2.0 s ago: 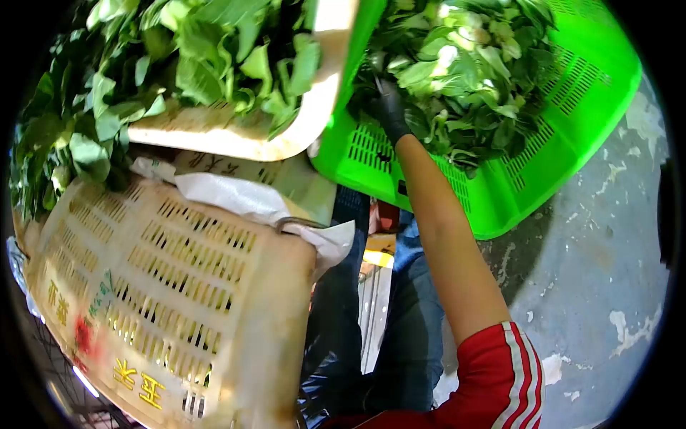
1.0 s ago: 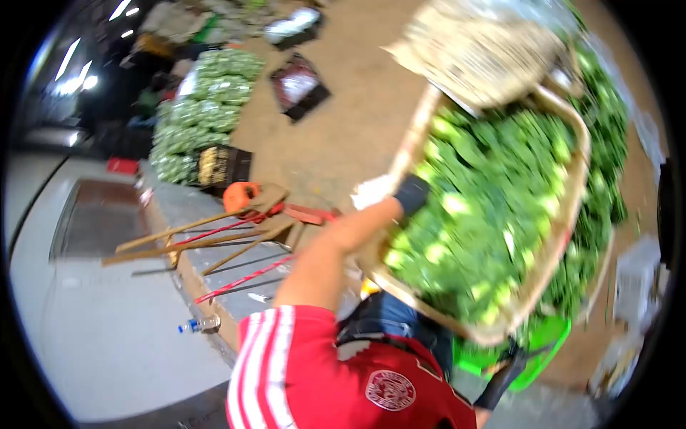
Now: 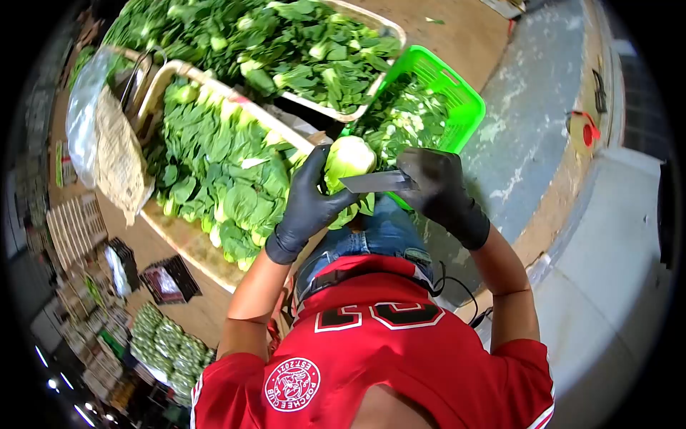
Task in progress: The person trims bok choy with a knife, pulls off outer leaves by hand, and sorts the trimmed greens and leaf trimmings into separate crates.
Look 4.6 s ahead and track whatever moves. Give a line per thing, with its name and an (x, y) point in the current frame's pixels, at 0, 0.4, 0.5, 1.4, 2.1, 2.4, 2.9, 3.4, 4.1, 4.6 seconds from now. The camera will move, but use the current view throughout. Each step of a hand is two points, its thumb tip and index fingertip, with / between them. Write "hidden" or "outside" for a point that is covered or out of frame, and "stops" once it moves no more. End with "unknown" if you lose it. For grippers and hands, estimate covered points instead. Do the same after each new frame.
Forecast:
knife with wooden handle: (384, 181) (436, 155) (453, 144) (466, 128) (378, 84) (355, 165) (240, 239) (393, 185) (463, 167) (450, 166)
bok choy head: (349, 174) (403, 179) (407, 171) (417, 164) hidden hidden hidden hidden hidden hidden
bok choy head: (234, 204) (234, 204) (234, 204) (234, 204) (234, 204) (237, 200) (194, 226) (351, 187) (419, 196) (309, 70)
left hand: (363, 187)/(346, 154) (412, 188)/(403, 161) (419, 180)/(406, 153) (428, 157)/(412, 131) (219, 252)/(207, 244) (229, 216)/(218, 209) (207, 249)/(173, 234) (370, 207)/(347, 164) (432, 207)/(420, 164) (253, 126)/(255, 117)
right hand: (388, 184)/(403, 173) (431, 167)/(440, 167) (434, 166)/(442, 155) (449, 157)/(456, 135) (364, 91)/(358, 91) (344, 175)/(344, 176) (244, 244)/(217, 228) (390, 197)/(398, 187) (450, 183)/(452, 175) (436, 177)/(428, 177)

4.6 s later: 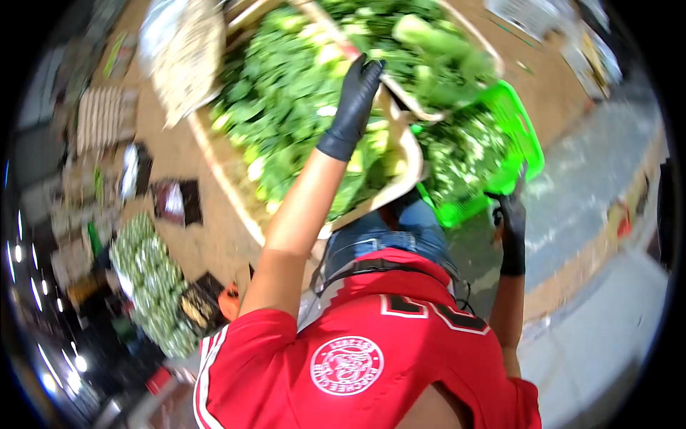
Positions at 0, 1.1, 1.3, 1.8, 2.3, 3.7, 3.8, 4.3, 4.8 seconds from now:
knife with wooden handle: (516, 193) (420, 141) (477, 156) (493, 200) (521, 197) (515, 157) (508, 151) (399, 133) (410, 131)
bok choy head: hidden (359, 138) (446, 160) (492, 188) (497, 206) hidden hidden hidden hidden
bok choy head: hidden hidden hidden hidden hidden (271, 189) (271, 187) (251, 177) (368, 149)
left hand: (374, 71)/(372, 66) (346, 173)/(347, 149) (404, 197)/(398, 152) (495, 210)/(495, 178) (505, 217)/(507, 174) (265, 182)/(262, 177) (261, 192)/(259, 191) (260, 194)/(244, 173) (387, 169)/(370, 131)
right hand: (501, 198)/(493, 195) (388, 166)/(399, 140) (448, 179)/(473, 143) (502, 213)/(514, 213) (507, 212)/(521, 195) (507, 170)/(514, 166) (498, 167)/(504, 166) (395, 155)/(391, 136) (384, 165)/(397, 114)

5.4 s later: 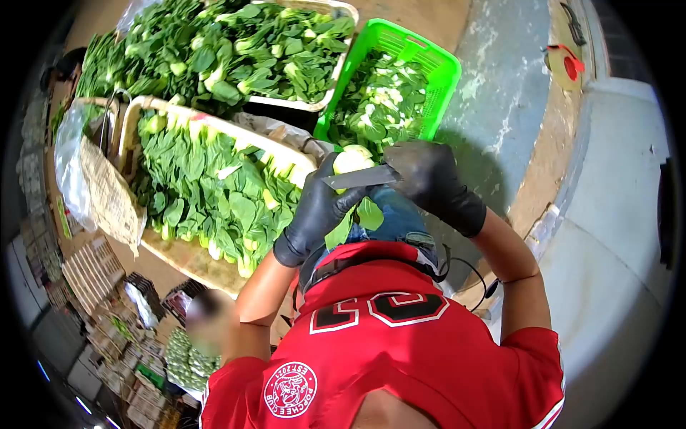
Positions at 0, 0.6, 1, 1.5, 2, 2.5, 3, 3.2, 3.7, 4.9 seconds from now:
knife with wooden handle: (369, 176) (444, 134) (449, 117) (318, 66) (220, 256) (271, 163) (367, 155) (431, 130) (451, 110) (273, 170)
bok choy head: (353, 182) (413, 175) (378, 146) hidden hidden hidden hidden hidden hidden hidden
bok choy head: hidden hidden hidden (249, 269) (188, 281) (246, 207) (357, 167) (405, 173) (370, 164) hidden
bok choy head: (247, 223) (247, 223) (247, 223) (247, 223) (247, 223) (247, 223) (247, 223) (247, 223) (247, 223) (229, 238)
left hand: (369, 189)/(352, 160) (416, 167)/(413, 135) (387, 128)/(379, 116) (245, 273)/(241, 270) (220, 295)/(192, 287) (253, 206)/(223, 163) (377, 172)/(343, 133) (414, 186)/(392, 129) (354, 123)/(371, 117) (246, 254)/(224, 245)
right hand: (386, 173)/(396, 164) (426, 163)/(428, 140) (443, 144)/(428, 131) (313, 79)/(313, 73) (225, 267)/(195, 255) (275, 197)/(264, 167) (384, 152)/(394, 152) (423, 144)/(430, 142) (443, 126)/(451, 107) (283, 198)/(272, 185)

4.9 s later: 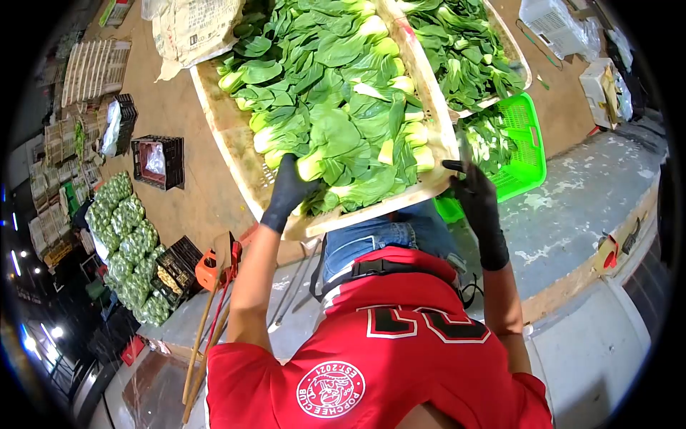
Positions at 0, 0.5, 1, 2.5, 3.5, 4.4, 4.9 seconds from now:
knife with wooden handle: (464, 156) (501, 192) (515, 212) (562, 133) (565, 197) (507, 232) (510, 193)
bok choy head: (327, 153) (458, 196) (511, 226) (497, 134) (489, 157) hidden hidden
left hand: (321, 180)/(303, 151) (481, 219)/(479, 163) (527, 246)/(539, 205) (535, 123)/(517, 101) (526, 158)/(522, 144) (286, 132)/(286, 126) (305, 214)/(295, 193)
right hand: (447, 183)/(448, 164) (485, 210)/(496, 188) (509, 223)/(512, 224) (540, 151)/(549, 129) (556, 198)/(559, 201) (494, 230)/(488, 231) (491, 198)/(484, 204)

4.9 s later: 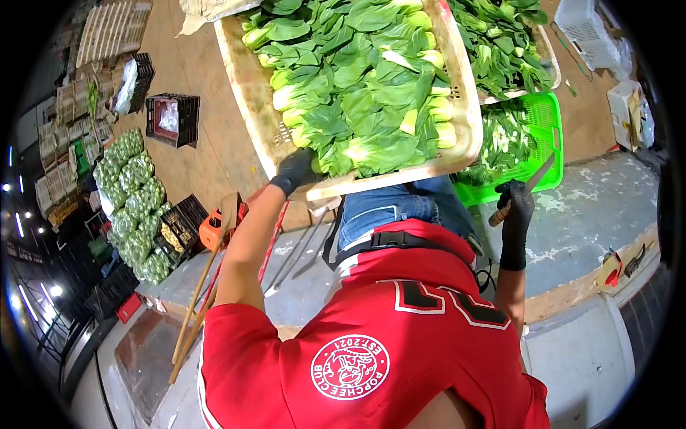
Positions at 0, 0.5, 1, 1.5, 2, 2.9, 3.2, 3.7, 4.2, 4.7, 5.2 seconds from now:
knife with wooden handle: (531, 182) (534, 148) (541, 209) (563, 229) (565, 228) (461, 180) (536, 176) (534, 213) (537, 224) (569, 215) (577, 199)
bok choy head: (330, 161) (499, 155) (553, 199) (554, 215) (556, 124) hidden hidden hidden hidden hidden hidden
bok choy head: (375, 151) hidden hidden hidden hidden (406, 159) (542, 193) (581, 228) (588, 246) (577, 232) (562, 213)
left hand: (319, 176)/(310, 153) (479, 181)/(489, 103) (537, 214)/(548, 180) (541, 228)/(557, 188) (549, 100)/(534, 90) (374, 180)/(362, 120) (504, 213)/(526, 137) (534, 219)/(546, 177) (538, 239)/(558, 199) (542, 222)/(560, 190) (551, 216)/(560, 186)
right hand: (512, 185)/(503, 189) (489, 173)/(497, 125) (547, 220)/(551, 224) (550, 227)/(566, 213) (555, 225)/(565, 218) (449, 185)/(460, 145) (502, 200)/(516, 160) (538, 224)/(543, 230) (529, 222)/(527, 223) (550, 230)/(561, 218) (562, 209)/(563, 198)

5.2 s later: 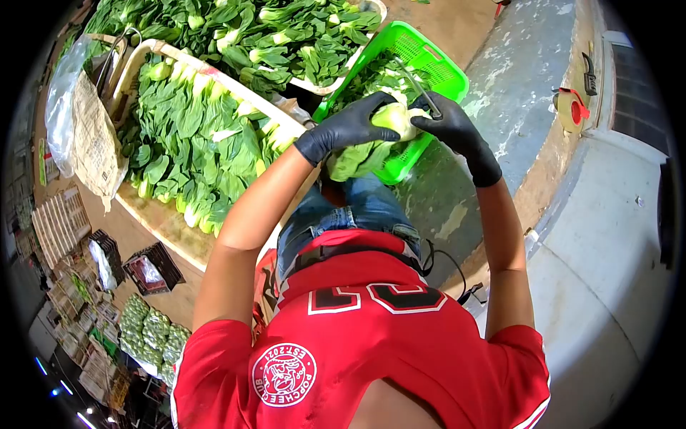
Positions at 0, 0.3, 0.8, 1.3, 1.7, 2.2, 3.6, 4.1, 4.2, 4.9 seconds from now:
knife with wooden handle: (424, 94) (444, 95) (385, 83) (409, 110) (412, 124) hidden (336, 162) (381, 149) (411, 131) (455, 130)
bok choy head: (381, 135) (370, 142) (363, 144) (355, 148) (363, 149) outside outside outside outside hidden
bok choy head: hidden hidden hidden hidden hidden hidden (237, 178) (373, 135) (387, 147) (443, 161)
left hand: (400, 140)/(397, 103) (388, 113)/(370, 92) (375, 132)/(367, 110) (363, 154)/(357, 113) (369, 158)/(360, 110) (183, 84)/(184, 74) (245, 189)/(221, 145) (388, 161)/(371, 117) (401, 168)/(389, 122) (424, 121)/(423, 113)
right hand: (414, 121)/(413, 109) (429, 112)/(434, 97) (372, 120)/(379, 106) (414, 128)/(431, 129) (416, 142)/(421, 147) (289, 308)/(264, 314) (346, 180)/(354, 176) (403, 148)/(414, 153) (416, 149)/(424, 155) (446, 151)/(443, 130)

